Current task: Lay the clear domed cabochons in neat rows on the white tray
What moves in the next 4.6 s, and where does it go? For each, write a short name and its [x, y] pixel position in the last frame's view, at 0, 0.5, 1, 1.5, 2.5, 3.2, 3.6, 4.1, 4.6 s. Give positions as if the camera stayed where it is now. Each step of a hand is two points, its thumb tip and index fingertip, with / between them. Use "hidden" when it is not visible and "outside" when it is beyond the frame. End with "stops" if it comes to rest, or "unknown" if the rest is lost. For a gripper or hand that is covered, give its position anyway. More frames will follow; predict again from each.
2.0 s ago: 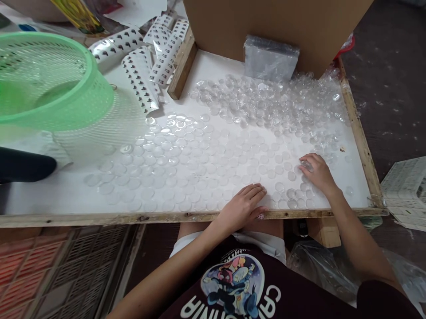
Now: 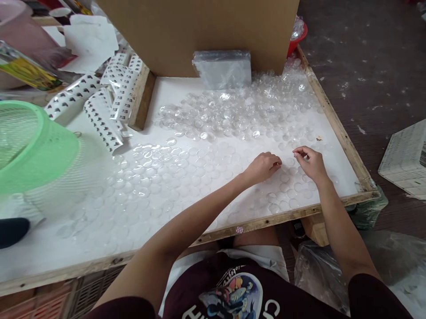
small stack of clear cabochons: [304, 157] [302, 176] [303, 174] [296, 177] [302, 171] [293, 175] [295, 173] [296, 169] [281, 192]
left hand: [278, 165]/[282, 165] [282, 168]/[286, 165] [278, 171]/[282, 167] [280, 180]/[283, 180] [275, 173]/[278, 169] [283, 177]/[289, 172] [273, 186]/[278, 178] [267, 198]/[273, 193] [261, 199]/[265, 192]
right hand: [296, 155]/[293, 155] [295, 174]/[291, 173] [297, 174]/[294, 169] [292, 177]/[287, 172] [295, 172]/[292, 166] [287, 176]/[287, 167] [287, 174]/[288, 168] [289, 168]/[288, 164] [273, 192]/[270, 188]

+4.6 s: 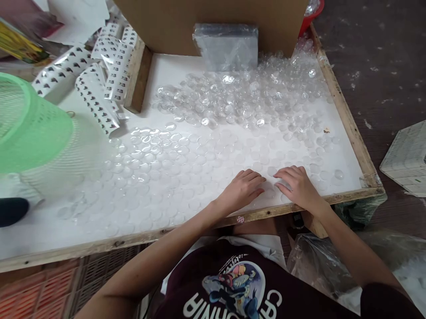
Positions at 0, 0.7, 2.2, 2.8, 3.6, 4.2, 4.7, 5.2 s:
small stack of clear cabochons: [283, 183] [276, 174] hidden hidden hidden hidden hidden [272, 178]
left hand: [262, 189]/[266, 183] [256, 184]/[258, 179] [266, 180]/[264, 183] [265, 182]/[263, 186] [265, 183]/[262, 186] [261, 191]/[264, 193] [257, 181]/[257, 183] [257, 192]/[258, 184]
right hand: [275, 183]/[272, 179] [266, 176]/[267, 170] [266, 185]/[264, 176] [265, 187]/[263, 177] [262, 187]/[260, 178] [265, 189]/[260, 180] [268, 180]/[264, 169] [266, 179]/[261, 172]

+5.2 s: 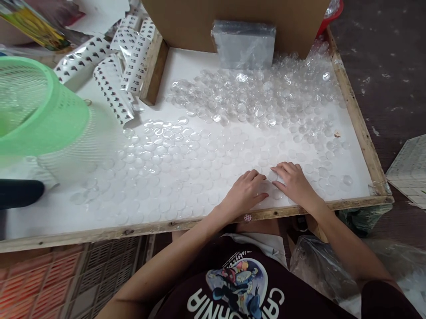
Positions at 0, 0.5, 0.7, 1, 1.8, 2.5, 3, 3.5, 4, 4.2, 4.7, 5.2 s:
small stack of clear cabochons: [280, 178] [278, 184] [283, 181] [282, 193] [294, 192] [292, 188] [284, 166] [292, 194] [279, 197] [278, 197] [285, 187] [281, 188]
left hand: [264, 192]/[266, 183] [256, 185]/[261, 187] [256, 179]/[261, 180] [262, 177]/[269, 178] [265, 177]/[263, 183] [260, 170]/[263, 166] [265, 175]/[268, 171] [271, 175]/[274, 172] [258, 200]/[263, 199] [257, 200]/[262, 199] [259, 189]/[263, 183] [261, 190]/[262, 186]
right hand: [274, 179]/[269, 172] [275, 183]/[269, 180] [278, 180]/[274, 178] [277, 196]/[274, 189] [285, 191]/[280, 185] [284, 189]/[279, 182] [279, 167]/[276, 163] [286, 192]/[282, 190] [274, 199]/[268, 196] [273, 197]/[269, 197] [279, 186]/[273, 183] [277, 187]/[272, 183]

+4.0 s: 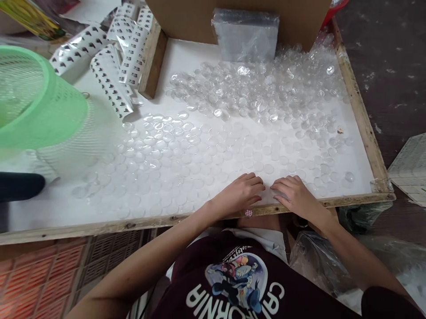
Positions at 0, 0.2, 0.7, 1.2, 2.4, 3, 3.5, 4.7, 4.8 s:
small stack of clear cabochons: [280, 193] [279, 193] [286, 184] [282, 184] [281, 194] [286, 192] [276, 196] stops
left hand: [259, 195]/[264, 195] [257, 196]/[263, 195] [259, 185]/[264, 179] [262, 186]/[263, 182] [244, 198]/[250, 196] [247, 193]/[250, 187] [255, 189]/[259, 188] [256, 193]/[256, 195] [253, 194]/[256, 195]
right hand: [275, 195]/[269, 192] [274, 193]/[270, 193] [280, 183]/[274, 179] [278, 183]/[273, 180] [274, 197]/[272, 192] [278, 191]/[275, 189] [271, 193]/[267, 194] [268, 193]/[265, 190] [270, 192]/[266, 190]

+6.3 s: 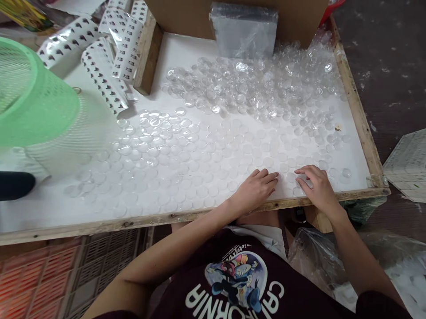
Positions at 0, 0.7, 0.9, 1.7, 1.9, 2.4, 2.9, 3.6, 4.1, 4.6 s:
small stack of clear cabochons: [305, 180] [309, 186] [307, 190] [311, 184] [311, 185] [317, 185] [315, 181] [313, 177] [315, 186] [314, 190]
left hand: [273, 188]/[276, 183] [270, 196]/[276, 193] [270, 197]/[276, 196] [287, 196]/[289, 194] [287, 198]/[289, 196] [298, 193]/[297, 194] [298, 195]/[296, 195] [297, 193]/[293, 195] [291, 174]/[294, 172] [293, 189]/[295, 190]
right hand: [298, 179]/[294, 175] [301, 184]/[301, 187] [299, 187]/[302, 188] [304, 183]/[301, 185] [303, 184]/[300, 186] [309, 183]/[302, 181] unknown

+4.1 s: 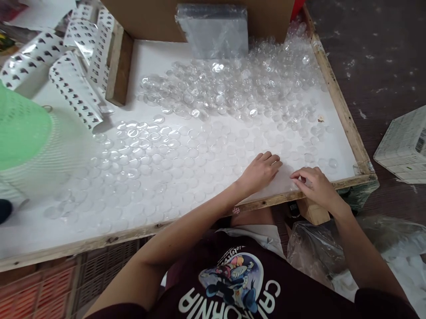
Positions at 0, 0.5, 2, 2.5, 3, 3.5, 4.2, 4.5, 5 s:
small stack of clear cabochons: [301, 181] [301, 184] [290, 181] [311, 172] [324, 147] [329, 143] [313, 159] [320, 153] [324, 152]
left hand: [277, 171]/[280, 169] [280, 186]/[283, 187] [273, 180]/[276, 182] [271, 177]/[275, 179] [266, 181]/[271, 181] [268, 179]/[271, 180] [264, 179]/[270, 177] [260, 180]/[267, 178] [258, 182]/[264, 180]
right hand: [294, 179]/[291, 180] [294, 185]/[291, 186] [285, 183]/[285, 180] [303, 170]/[298, 168] [318, 148]/[317, 142] [323, 143]/[323, 138] [305, 161]/[306, 154] [312, 156]/[313, 148] [317, 154]/[316, 150]

